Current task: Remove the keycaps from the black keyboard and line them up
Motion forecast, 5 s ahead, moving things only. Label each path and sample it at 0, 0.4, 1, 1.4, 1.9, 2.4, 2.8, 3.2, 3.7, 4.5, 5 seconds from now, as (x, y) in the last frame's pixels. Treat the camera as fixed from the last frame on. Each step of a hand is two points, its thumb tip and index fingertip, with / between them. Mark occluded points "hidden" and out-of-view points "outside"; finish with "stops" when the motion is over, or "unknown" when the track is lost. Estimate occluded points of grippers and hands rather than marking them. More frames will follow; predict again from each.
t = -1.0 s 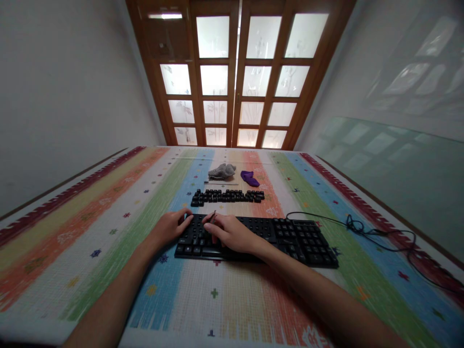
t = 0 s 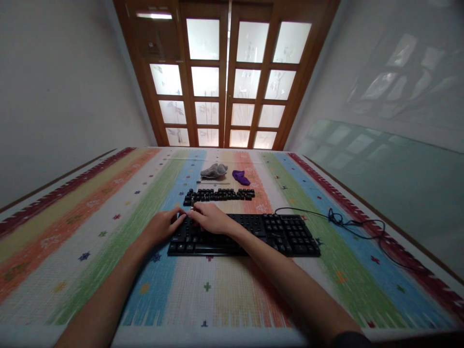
thin metal keycap puller: (193, 208) (193, 208) (209, 198) (215, 202) (224, 208) (232, 209) (241, 208) stops
black keycap: hidden hidden (204, 212) (198, 222) (196, 220) (197, 219) (199, 201) (200, 202) hidden hidden hidden
left hand: (185, 216)/(185, 218) (185, 217)/(185, 218) (197, 226)/(199, 216) (198, 225)/(199, 220) (199, 224)/(197, 221) (199, 224)/(196, 221) (199, 204)/(196, 201) (200, 206)/(200, 205) (199, 205)/(199, 205) (198, 205)/(201, 204) (199, 205)/(203, 207)
right hand: (186, 213)/(194, 220) (188, 211)/(195, 219) (202, 202)/(202, 208) (207, 206)/(206, 210) (216, 211)/(211, 216) (227, 212)/(218, 213) (236, 207)/(227, 210) (238, 206)/(230, 209) (238, 206)/(230, 209) (236, 207)/(229, 210) (235, 208)/(228, 213)

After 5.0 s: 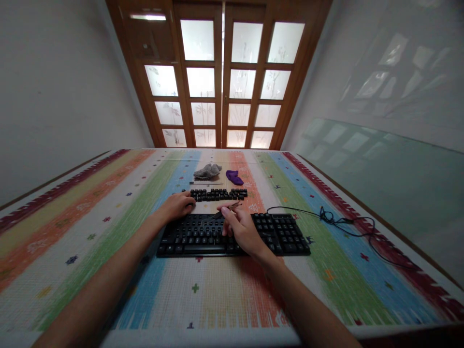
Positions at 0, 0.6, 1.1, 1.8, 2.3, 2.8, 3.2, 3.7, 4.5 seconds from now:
thin metal keycap puller: (229, 208) (235, 182) (215, 196) (193, 216) (195, 213) (194, 214) (191, 218) (193, 214) (192, 208)
left hand: (191, 206)/(195, 208) (187, 206)/(194, 199) (187, 213)/(192, 210) (187, 220)/(190, 223) stops
right hand: (222, 208)/(217, 214) (230, 182)/(222, 187) (208, 198)/(208, 206) (187, 223)/(190, 226) (189, 221)/(190, 223) (188, 222)/(190, 227) (186, 226)/(189, 230) (187, 222)/(190, 227) (185, 213)/(187, 218)

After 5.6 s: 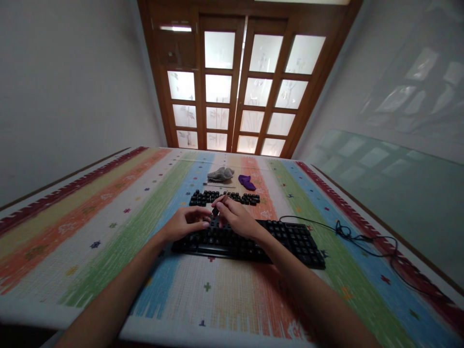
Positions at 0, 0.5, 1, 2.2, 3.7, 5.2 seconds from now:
thin metal keycap puller: (220, 202) (223, 201) (224, 200) (228, 196) (215, 212) (225, 201)
black keycap: (215, 212) (212, 219) (204, 209) hidden (209, 204) (209, 204)
left hand: (208, 225)/(212, 215) (209, 223)/(211, 217) (207, 213)/(204, 206) (211, 205)/(213, 206) (201, 215)/(201, 218) (212, 230)/(216, 214)
right hand: (216, 204)/(214, 210) (219, 204)/(216, 209) (219, 202)/(217, 209) (224, 200)/(222, 205) (208, 222)/(209, 225) (219, 204)/(218, 210)

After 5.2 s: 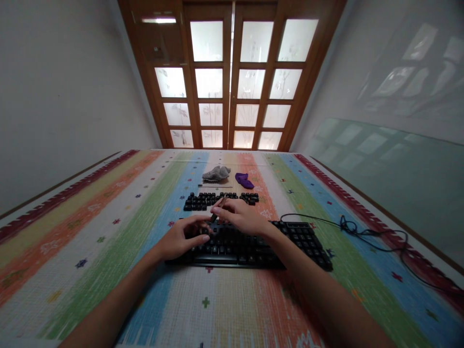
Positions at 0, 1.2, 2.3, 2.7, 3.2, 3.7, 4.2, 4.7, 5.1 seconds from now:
thin metal keycap puller: (219, 206) (228, 197) (236, 195) (236, 196) (226, 211) (221, 219) (209, 228) (215, 215) (215, 211)
black keycap: (213, 218) (199, 213) (211, 206) stops
left hand: (208, 238)/(212, 219) (200, 215)/(199, 211) (210, 211)/(212, 207) (209, 210)/(211, 207) (205, 212)/(205, 211) (195, 218)/(193, 220) (198, 226)/(198, 230) stops
right hand: (213, 210)/(212, 217) (222, 200)/(222, 207) (231, 201)/(229, 203) (230, 202)/(228, 204) (219, 222)/(218, 222) (212, 232)/(214, 233) (204, 241)/(209, 242) (207, 223)/(210, 227) (209, 217)/(214, 226)

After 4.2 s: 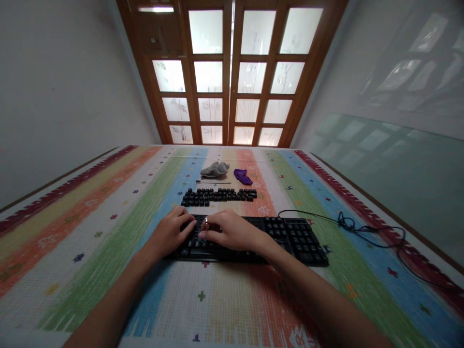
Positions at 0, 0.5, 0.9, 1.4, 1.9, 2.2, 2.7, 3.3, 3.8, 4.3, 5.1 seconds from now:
thin metal keycap puller: (206, 223) (212, 211) (212, 207) (218, 201) (220, 200) (222, 197) (221, 199) (230, 188) (243, 179) stops
black keycap: hidden hidden hidden (212, 217) (214, 213) (207, 218) (205, 219) (192, 205) (216, 207) (213, 204) (213, 202)
left hand: (195, 222)/(195, 226) (196, 223)/(195, 227) (196, 223)/(195, 227) (201, 233)/(208, 215) (207, 230)/(209, 216) (206, 223)/(206, 215) (206, 221)/(206, 215) (195, 207)/(192, 202) (218, 212)/(219, 212) (215, 210)/(216, 211) (214, 206)/(217, 207)
right hand: (200, 236)/(205, 237) (204, 219)/(207, 223) (205, 212)/(211, 222) (209, 205)/(211, 213) (211, 203)/(214, 212) (213, 201)/(215, 209) (214, 202)/(215, 211) (219, 192)/(219, 200) (234, 179)/(232, 186) stops

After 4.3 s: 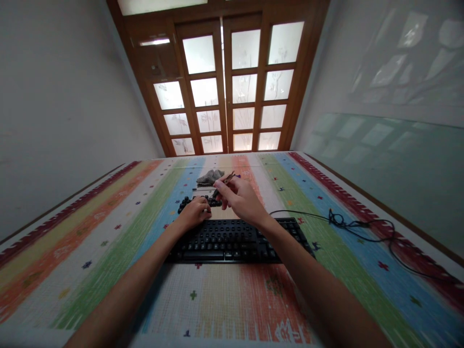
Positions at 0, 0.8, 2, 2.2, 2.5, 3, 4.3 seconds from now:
thin metal keycap puller: (225, 181) (223, 182) (212, 219) (211, 224) (201, 225) (211, 212) (236, 219)
left hand: (210, 215)/(211, 216) (209, 211)/(212, 212) (192, 223)/(189, 231) (194, 225)/(190, 232) (194, 226)/(191, 232) (193, 225)/(189, 234) (210, 226)/(213, 222)
right hand: (215, 182)/(216, 190) (213, 184)/(214, 191) (200, 231)/(208, 235) (200, 233)/(206, 237) (196, 232)/(200, 236) (206, 214)/(209, 223) (227, 220)/(226, 229)

